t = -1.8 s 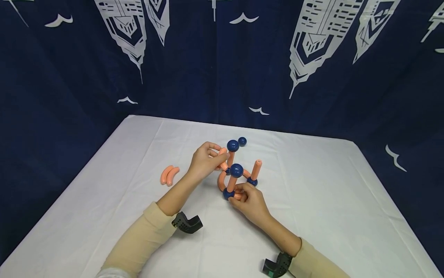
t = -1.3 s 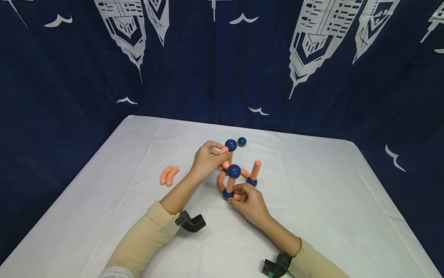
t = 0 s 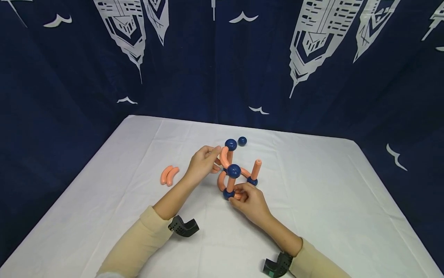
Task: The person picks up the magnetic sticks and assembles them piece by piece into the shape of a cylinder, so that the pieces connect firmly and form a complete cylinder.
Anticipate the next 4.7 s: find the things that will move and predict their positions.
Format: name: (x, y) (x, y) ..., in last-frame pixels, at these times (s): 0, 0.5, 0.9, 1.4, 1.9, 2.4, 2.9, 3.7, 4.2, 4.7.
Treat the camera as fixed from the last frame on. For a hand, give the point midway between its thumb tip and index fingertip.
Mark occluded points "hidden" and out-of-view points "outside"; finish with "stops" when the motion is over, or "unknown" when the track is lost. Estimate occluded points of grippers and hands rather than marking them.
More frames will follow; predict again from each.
curved pink magnetic stick: (223, 158) (223, 158) (223, 158) (224, 157) (221, 154) (221, 148) (221, 143) stops
left hand: (224, 150) (226, 175) (233, 184) (239, 192) (234, 187) (229, 180) (225, 178) stops
right hand: (236, 195) (249, 192) (259, 181) (254, 178) (253, 180) (251, 182) (249, 184) (248, 184) (257, 173) (256, 153)

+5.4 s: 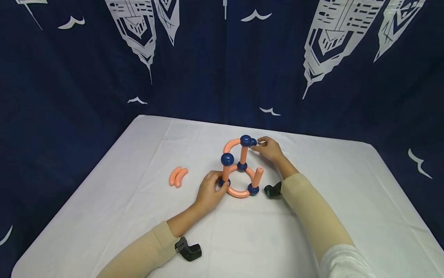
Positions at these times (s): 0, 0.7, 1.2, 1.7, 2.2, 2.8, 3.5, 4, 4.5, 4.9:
curved pink magnetic stick: (230, 144) (230, 144) (230, 144) (230, 144) (230, 144) (230, 144) (230, 144) (230, 143) (234, 143) (241, 141)
blue magnetic ball: (253, 143) (256, 145) (260, 151) (266, 155) (269, 159) (267, 162) (263, 165) (264, 164) (263, 166) (259, 170)
right hand: (260, 144) (260, 145) (265, 150) (270, 155) (273, 159) (271, 162) (266, 166) (258, 186) (258, 191) (256, 196)

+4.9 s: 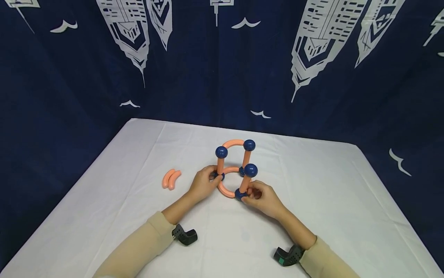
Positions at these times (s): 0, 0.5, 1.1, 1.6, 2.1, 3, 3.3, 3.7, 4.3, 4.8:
curved pink magnetic stick: (233, 142) (241, 143) (243, 144) stops
blue magnetic ball: (250, 170) (244, 173) (240, 173) (237, 171) stops
curved pink magnetic stick: (173, 178) (173, 178) (173, 178) (173, 178) (173, 178) (176, 174) (175, 177) (178, 179) (187, 177) (198, 180)
left hand: (227, 173) (229, 168) (231, 167) (234, 166) (227, 166) (185, 174) (181, 177) (187, 177) (194, 175) (205, 179)
right hand: (248, 195) (243, 197) (240, 196) (237, 195) (244, 195) (256, 180) stops

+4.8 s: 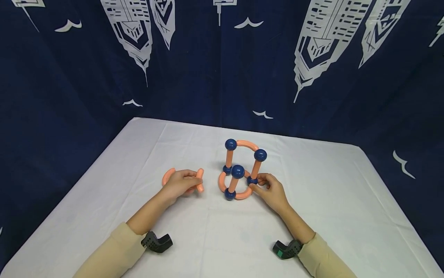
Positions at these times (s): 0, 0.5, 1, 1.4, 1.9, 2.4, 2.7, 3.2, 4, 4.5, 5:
curved pink magnetic stick: (199, 180) (213, 169) (221, 162) (224, 160) (225, 159) (226, 158) (224, 158) (224, 158) (224, 158) (224, 159) (224, 153)
left hand: (206, 179) (220, 166) (228, 159) (231, 156) (232, 155) (233, 154) (231, 155) (228, 155) (233, 189) (238, 191) (233, 188)

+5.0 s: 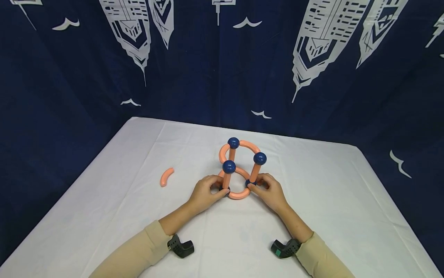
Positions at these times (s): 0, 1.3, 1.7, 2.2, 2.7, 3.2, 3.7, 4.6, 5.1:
curved pink magnetic stick: (250, 145) (255, 147) (255, 151) (256, 156) (255, 159) (258, 162) (260, 165) stops
blue magnetic ball: (229, 167) (221, 156) (219, 155) (218, 154) (217, 153) (221, 150) (227, 147) stops
curved pink magnetic stick: (223, 152) (225, 144) (227, 143) (230, 143) (231, 144) (236, 144) (244, 144) stops
left hand: (232, 187) (225, 178) (223, 176) (222, 174) (219, 176) (221, 176) (225, 179) (226, 180) (224, 183)
right hand: (255, 183) (252, 188) (249, 190) (244, 193) (240, 197) stops

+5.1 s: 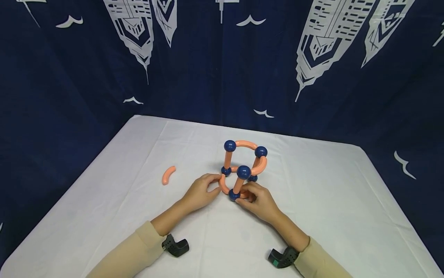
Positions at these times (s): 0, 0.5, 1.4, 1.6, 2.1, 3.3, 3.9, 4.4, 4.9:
curved pink magnetic stick: (167, 174) (167, 174) (167, 173) (167, 173) (170, 171) (201, 174) (219, 165) (225, 161) (227, 162)
left hand: (226, 182) (200, 171) (175, 171) (174, 171) (176, 170) (209, 170) (225, 161) (232, 157) (233, 155)

